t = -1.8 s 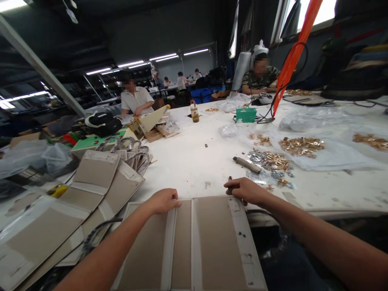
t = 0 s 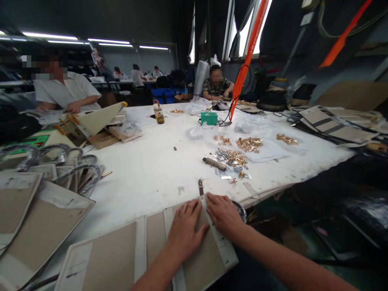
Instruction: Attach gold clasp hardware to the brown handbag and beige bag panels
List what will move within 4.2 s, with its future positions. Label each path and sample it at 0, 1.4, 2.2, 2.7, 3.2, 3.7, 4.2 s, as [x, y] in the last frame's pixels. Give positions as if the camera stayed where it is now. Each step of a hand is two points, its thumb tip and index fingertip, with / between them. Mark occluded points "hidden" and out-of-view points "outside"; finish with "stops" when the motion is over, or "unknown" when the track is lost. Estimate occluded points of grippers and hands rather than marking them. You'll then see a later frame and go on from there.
brown handbag panel with beige backing: [158, 251] [158, 263] stops
small metal backing plate: hidden [248, 174] [204, 203] [204, 203] [215, 222] [214, 228] [214, 227]
right hand: [208, 209]/[202, 199] [251, 177]/[249, 175] [205, 202]/[209, 207] [207, 202]/[212, 208] [216, 220]/[215, 221] [214, 223]/[211, 226] [218, 210]/[215, 207]

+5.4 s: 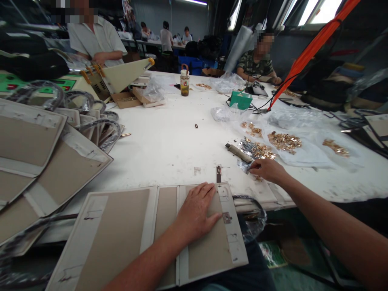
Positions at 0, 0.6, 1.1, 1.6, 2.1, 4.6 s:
small metal backing plate: hidden [247, 167] [244, 165] [218, 188] [220, 188] [223, 194]
left hand: [220, 215]/[218, 188] [220, 215]/[218, 187] [220, 216]/[217, 188] [220, 217]/[217, 189] [220, 218]/[218, 189] [218, 202]/[222, 192]
right hand: [252, 171]/[252, 170] [252, 168]/[249, 168] [245, 171]/[243, 170] [220, 188]/[222, 190] [223, 190]/[225, 193] unknown

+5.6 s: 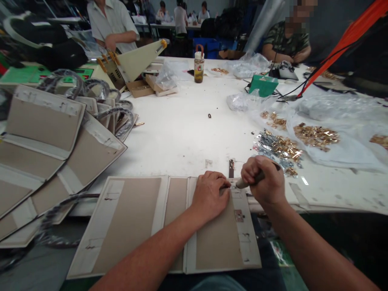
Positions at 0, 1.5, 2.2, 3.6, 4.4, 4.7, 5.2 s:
gray utility knife: [257, 175] [234, 181] [253, 179] [279, 218] [262, 215] [250, 219] [245, 219]
left hand: [227, 190]/[231, 187] [218, 188]/[228, 188] [226, 198]/[231, 190] [236, 271]/[243, 220] [230, 268]/[241, 220] stops
right hand: [255, 158]/[258, 175] [230, 169]/[239, 187] [237, 165]/[243, 180] [282, 178]/[277, 197] [254, 183]/[260, 205] [251, 186]/[257, 207] [226, 193]/[241, 216]

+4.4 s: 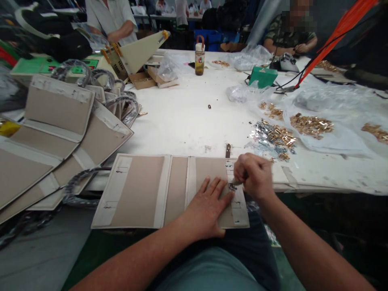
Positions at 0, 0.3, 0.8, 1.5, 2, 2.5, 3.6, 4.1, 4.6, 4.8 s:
brown handbag panel with beige backing: [178, 192] [178, 192] [178, 192] [171, 207] [160, 192] [167, 194] hidden [226, 216] [215, 193] [215, 195]
gray utility knife: [244, 175] [236, 178] [234, 175] [260, 207] [311, 272] hidden hidden hidden hidden [226, 162]
small metal backing plate: [233, 187] [233, 187] [233, 187] [233, 197] hidden hidden hidden hidden hidden hidden
small metal backing plate: [230, 165] [230, 165] [229, 168] [229, 174] hidden hidden hidden hidden hidden hidden
left hand: [224, 235]/[234, 197] [225, 237]/[233, 197] [223, 237]/[232, 197] [231, 244]/[235, 213] [109, 232]/[126, 181] [102, 216]/[124, 173] unknown
right hand: [241, 157]/[247, 176] [239, 160]/[245, 178] [219, 166]/[231, 185] unknown

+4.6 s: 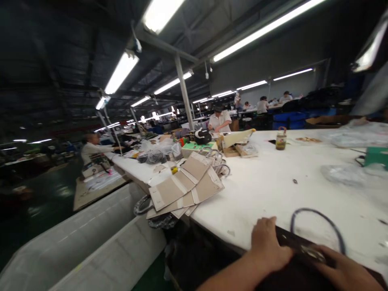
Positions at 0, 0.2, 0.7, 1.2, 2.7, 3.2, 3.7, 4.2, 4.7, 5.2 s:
brown handbag panel with beige backing: [309, 271] [310, 276] [309, 263] [306, 257] [329, 248] [375, 281] outside outside outside outside
gray utility knife: hidden [324, 238] [309, 212] [296, 212] hidden hidden hidden hidden [324, 227] [325, 230]
small metal backing plate: hidden hidden hidden hidden hidden hidden [346, 213] [310, 262] [294, 247] [295, 249]
left hand: [292, 247]/[275, 219] [289, 233]/[283, 226] [290, 224]/[281, 222] [286, 225]/[281, 222] [300, 226]/[284, 226] unknown
right hand: [300, 246]/[300, 248] [310, 235]/[306, 232] [297, 183]/[298, 187] [282, 186]/[283, 190] unknown

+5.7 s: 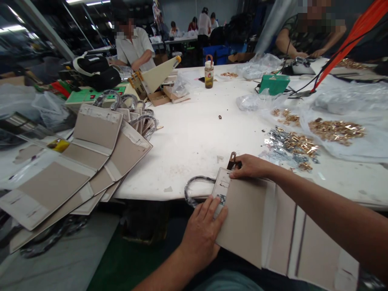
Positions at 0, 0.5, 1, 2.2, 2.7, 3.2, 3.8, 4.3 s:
brown handbag panel with beige backing: [282, 229] [284, 230] [278, 226] [274, 232] [280, 236] [278, 231] [278, 224] [279, 224]
gray utility knife: [239, 166] [245, 184] [226, 199] [219, 200] [240, 181] [235, 185] [231, 187] [273, 152]
left hand: [217, 235]/[227, 210] [226, 234]/[228, 209] [228, 238]/[228, 209] [226, 239]/[226, 210] [229, 250]/[223, 204] [224, 201]/[225, 178] [224, 194]/[226, 174] [221, 192]/[223, 173]
right hand: [230, 175]/[232, 172] [251, 167]/[251, 182] [241, 177]/[246, 198] [213, 182]/[223, 203] [234, 182]/[234, 183] [233, 183]/[231, 183] [230, 186]/[227, 182] [266, 155]/[262, 153]

